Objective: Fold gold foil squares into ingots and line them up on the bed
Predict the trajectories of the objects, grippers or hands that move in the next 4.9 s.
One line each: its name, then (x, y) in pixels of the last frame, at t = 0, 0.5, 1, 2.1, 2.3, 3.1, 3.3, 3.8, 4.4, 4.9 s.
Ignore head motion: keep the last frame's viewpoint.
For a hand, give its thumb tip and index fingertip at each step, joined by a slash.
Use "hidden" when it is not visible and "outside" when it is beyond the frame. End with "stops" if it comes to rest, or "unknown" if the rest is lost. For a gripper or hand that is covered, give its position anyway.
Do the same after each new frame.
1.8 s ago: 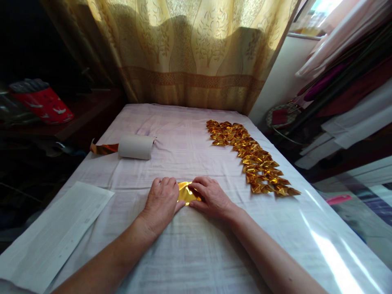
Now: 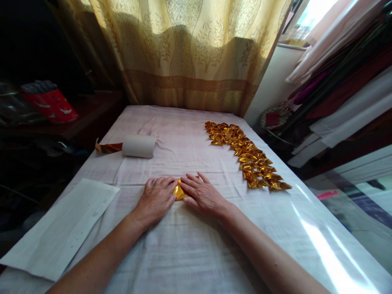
left hand: (173, 194)/(179, 185) (177, 198)/(179, 185) (177, 194)/(179, 183) (177, 195)/(179, 184) (177, 195)/(179, 184) (169, 195)/(172, 181) (173, 196)/(177, 180) (180, 201)/(183, 193) (178, 200)/(177, 200) (174, 191)/(169, 196)
right hand: (184, 199)/(179, 185) (186, 220)/(178, 199) (191, 221)/(191, 197) (201, 210)/(200, 192) (185, 199)/(181, 183) (192, 193)/(191, 179) (192, 193)/(191, 178) (197, 192)/(193, 184) (190, 197)/(188, 199) (196, 191)/(195, 195)

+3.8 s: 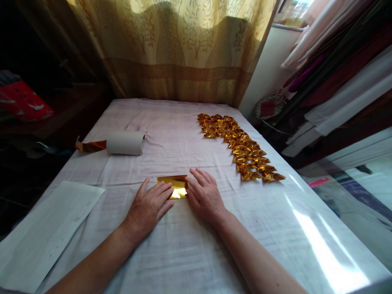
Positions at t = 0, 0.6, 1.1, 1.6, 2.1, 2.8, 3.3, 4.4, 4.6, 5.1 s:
left hand: (171, 200)/(174, 191) (169, 199)/(168, 198) (164, 190)/(159, 195) (161, 187)/(156, 194) (162, 187)/(156, 194) (162, 188)/(156, 191) (167, 194)/(170, 191) (170, 207)/(172, 194) (163, 209)/(166, 196) (174, 208)/(175, 191)
right hand: (188, 189)/(184, 180) (181, 194)/(180, 196) (187, 188)/(187, 192) (187, 187)/(189, 192) (187, 186)/(189, 191) (183, 187)/(184, 188) (175, 186)/(183, 186) (176, 207)/(175, 187) stops

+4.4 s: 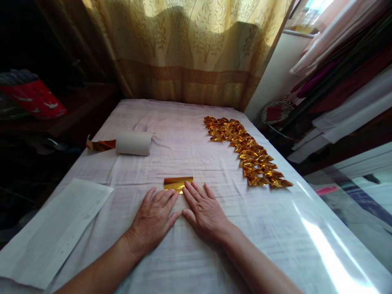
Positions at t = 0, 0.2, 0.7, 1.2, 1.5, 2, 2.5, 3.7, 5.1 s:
gold foil sheet: (178, 185) (178, 185) (179, 184) (179, 183) (179, 185) (179, 186) (180, 190) (172, 191) (186, 192)
left hand: (178, 209)/(179, 195) (170, 210)/(173, 197) (182, 210)/(182, 193) (181, 215)/(180, 194) (176, 217)/(177, 196) (166, 198)/(166, 199) (162, 193)/(160, 185) (171, 180)/(172, 182) (181, 207)/(187, 202)
right hand: (182, 209)/(182, 189) (183, 210)/(183, 189) (181, 211)/(182, 188) (180, 213)/(178, 190) (189, 211)/(187, 190) (192, 191)/(194, 178) (198, 194)/(192, 190) (195, 184)/(193, 169) (202, 201)/(197, 198)

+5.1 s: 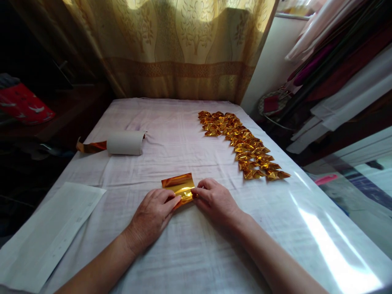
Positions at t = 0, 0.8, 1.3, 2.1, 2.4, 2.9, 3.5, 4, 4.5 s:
left hand: (174, 205)/(181, 200) (169, 197)/(166, 201) (169, 197)/(165, 199) (167, 196)/(171, 188) (171, 202)/(180, 199) (167, 206)/(182, 199) (155, 209)/(168, 205) (171, 201)/(167, 196) (171, 198)/(170, 195)
right hand: (196, 198)/(192, 195) (193, 190)/(194, 194) (194, 190)/(195, 194) (193, 190)/(192, 190) (192, 190)/(192, 191) (192, 190)/(193, 190) (194, 189)/(194, 190) (193, 190)/(193, 181) (192, 193)/(190, 188)

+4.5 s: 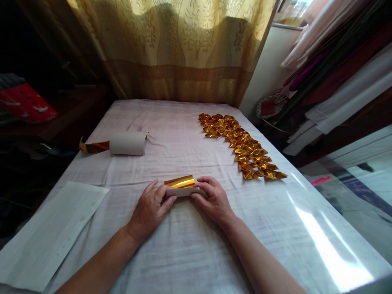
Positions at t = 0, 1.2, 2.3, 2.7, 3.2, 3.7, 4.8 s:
left hand: (174, 197)/(173, 194) (180, 209)/(180, 189) (172, 200)/(176, 192) (182, 212)/(184, 194) stops
right hand: (194, 193)/(192, 187) (202, 199)/(189, 187) (188, 188)/(187, 189) (187, 186)/(187, 190) (189, 185)/(188, 187) (190, 185)/(190, 185) (193, 190)/(186, 185)

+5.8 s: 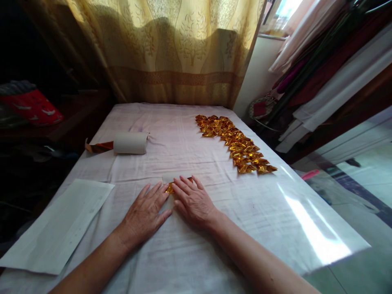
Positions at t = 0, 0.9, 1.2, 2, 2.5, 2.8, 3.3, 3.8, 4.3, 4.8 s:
gold foil sheet: (173, 185) (178, 184) (178, 183) (181, 179) stops
left hand: (169, 209)/(171, 192) (176, 207)/(175, 194) (180, 210)/(180, 192) (173, 196)/(177, 190) (175, 190)/(176, 186) (175, 190)/(175, 184) (177, 187)/(177, 187) (176, 184)/(174, 187) stops
right hand: (177, 200)/(171, 185) (185, 207)/(184, 187) (185, 208)/(184, 187) (192, 189)/(188, 183) (184, 188)/(179, 187) (181, 184)/(179, 182) (182, 185)/(182, 189) stops

